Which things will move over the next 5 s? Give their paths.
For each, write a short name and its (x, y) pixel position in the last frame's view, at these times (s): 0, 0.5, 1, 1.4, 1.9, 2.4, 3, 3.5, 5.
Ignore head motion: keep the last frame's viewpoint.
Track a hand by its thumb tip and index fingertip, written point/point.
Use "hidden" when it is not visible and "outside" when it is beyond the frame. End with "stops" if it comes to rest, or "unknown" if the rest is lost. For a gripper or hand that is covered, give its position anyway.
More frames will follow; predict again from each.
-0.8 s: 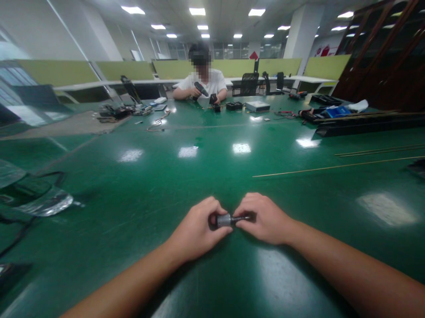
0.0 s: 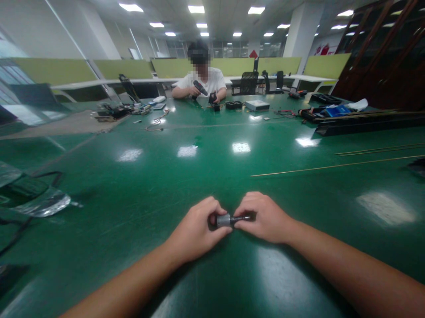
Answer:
left hand: (227, 228)/(224, 221) (227, 228)/(224, 221) (225, 228)/(222, 221) (225, 226)/(222, 219) (223, 224)/(221, 217) (223, 223)/(221, 217) (226, 226)/(226, 219) (229, 219)/(229, 217) (229, 227)/(226, 221)
right hand: (237, 225)/(236, 222) (238, 223)/(238, 220) (241, 222)/(241, 219) (243, 220)/(242, 218) (244, 216)/(243, 214) (249, 212)/(250, 211) (236, 228)/(231, 218) (237, 223)/(234, 220) (236, 226)/(234, 223)

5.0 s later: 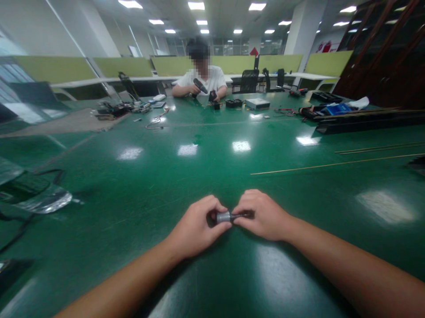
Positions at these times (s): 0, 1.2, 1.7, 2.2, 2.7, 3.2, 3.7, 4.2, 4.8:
right hand: (235, 222)/(233, 220) (238, 221)/(237, 218) (241, 216)/(241, 213) (243, 214)/(243, 212) (249, 208)/(250, 206) (236, 218)/(236, 214) (236, 220)/(234, 217) stops

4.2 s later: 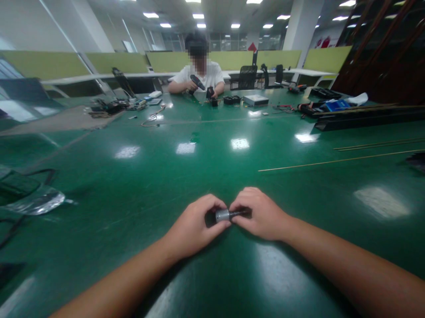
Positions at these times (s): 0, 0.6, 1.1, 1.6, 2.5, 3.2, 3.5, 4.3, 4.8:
small silver and black cylindrical tool with a metal shaft: (226, 215) (227, 216) (226, 215) (226, 216) (226, 216) (223, 213) (221, 211) (220, 208) (219, 207)
left hand: (227, 222)/(227, 214) (227, 221)/(223, 216) (226, 222)/(223, 216) (227, 223)/(223, 217) (226, 222)/(222, 217) (222, 220)/(221, 215) (220, 217)/(220, 211) (220, 216)/(220, 209) (218, 216)/(219, 208)
right hand: (235, 219)/(232, 215) (234, 219)/(232, 217) (235, 219)/(233, 217) (234, 220)/(233, 217) (235, 220)/(235, 217) (237, 216)/(237, 214) (238, 213)/(237, 211) (242, 210)/(242, 208) (245, 207)/(245, 205)

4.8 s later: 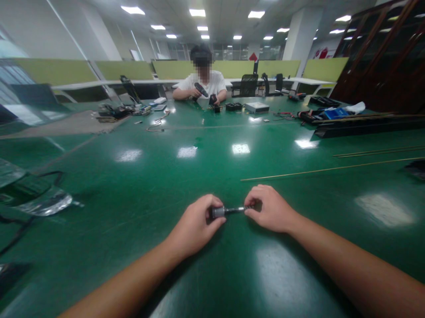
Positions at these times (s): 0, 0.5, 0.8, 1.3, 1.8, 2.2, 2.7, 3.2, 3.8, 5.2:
right hand: (247, 211)/(247, 209) (237, 215)/(237, 214) (238, 220)/(232, 211) (236, 220)/(234, 215) (237, 219)/(234, 216) (238, 218)/(235, 216) (237, 219)/(237, 217) (237, 220)/(237, 217) (238, 219)/(238, 217) (242, 217)/(240, 216)

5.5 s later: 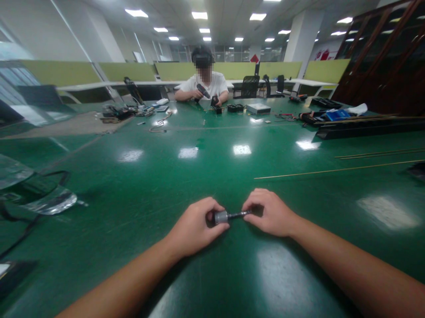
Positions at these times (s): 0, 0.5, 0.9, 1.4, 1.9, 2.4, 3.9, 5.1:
right hand: (246, 216)/(244, 215) (251, 213)/(251, 211) (248, 216)/(247, 213) (239, 221)/(231, 217) (238, 223)/(234, 215) (240, 223)/(234, 215) (234, 220)/(233, 218) (237, 222)/(236, 220)

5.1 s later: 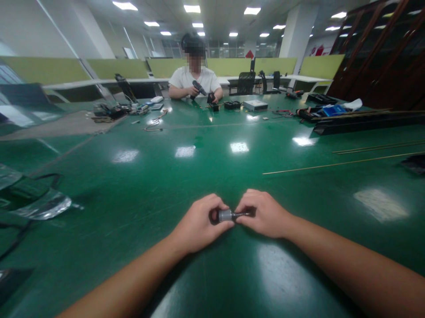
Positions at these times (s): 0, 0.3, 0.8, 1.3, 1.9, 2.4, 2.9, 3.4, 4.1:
right hand: (238, 219)/(237, 218) (240, 219)/(239, 217) (241, 219)/(241, 216) (243, 220)/(245, 216) (247, 218)/(249, 214) (250, 217)/(253, 213) (248, 218)/(252, 214) (239, 218)/(236, 215) (238, 220)/(234, 215)

